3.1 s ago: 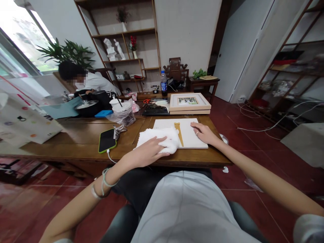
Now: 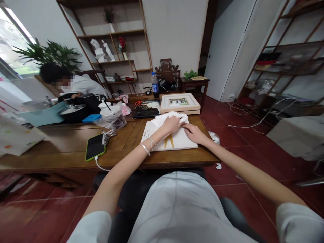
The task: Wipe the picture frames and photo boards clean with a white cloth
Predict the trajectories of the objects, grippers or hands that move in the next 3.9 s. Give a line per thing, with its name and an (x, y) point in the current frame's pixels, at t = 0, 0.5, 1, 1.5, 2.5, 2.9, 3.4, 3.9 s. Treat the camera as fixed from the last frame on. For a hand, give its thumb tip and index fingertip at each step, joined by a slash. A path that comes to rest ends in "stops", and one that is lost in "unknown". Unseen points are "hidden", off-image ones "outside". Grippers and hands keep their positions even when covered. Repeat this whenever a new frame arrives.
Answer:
white cloth: (170, 122) (158, 122) (148, 138) (150, 124) (160, 125) (161, 130) (166, 136) (164, 126)
left hand: (184, 123)/(182, 124) (171, 123)/(167, 127) (161, 145)/(160, 146) (165, 129)/(165, 127) (168, 135)/(170, 131) (174, 141)/(175, 136) (176, 147)/(178, 143) (175, 132)/(175, 130)

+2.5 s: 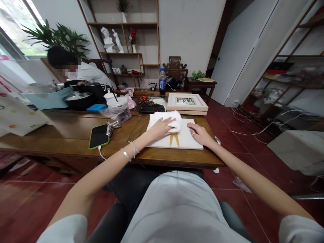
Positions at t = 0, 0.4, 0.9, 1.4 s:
white cloth: (166, 122) (167, 127) (171, 134) (170, 123)
left hand: (173, 133)/(176, 129) (179, 139)/(180, 135) (182, 146)/(183, 142) (181, 131)/(181, 129)

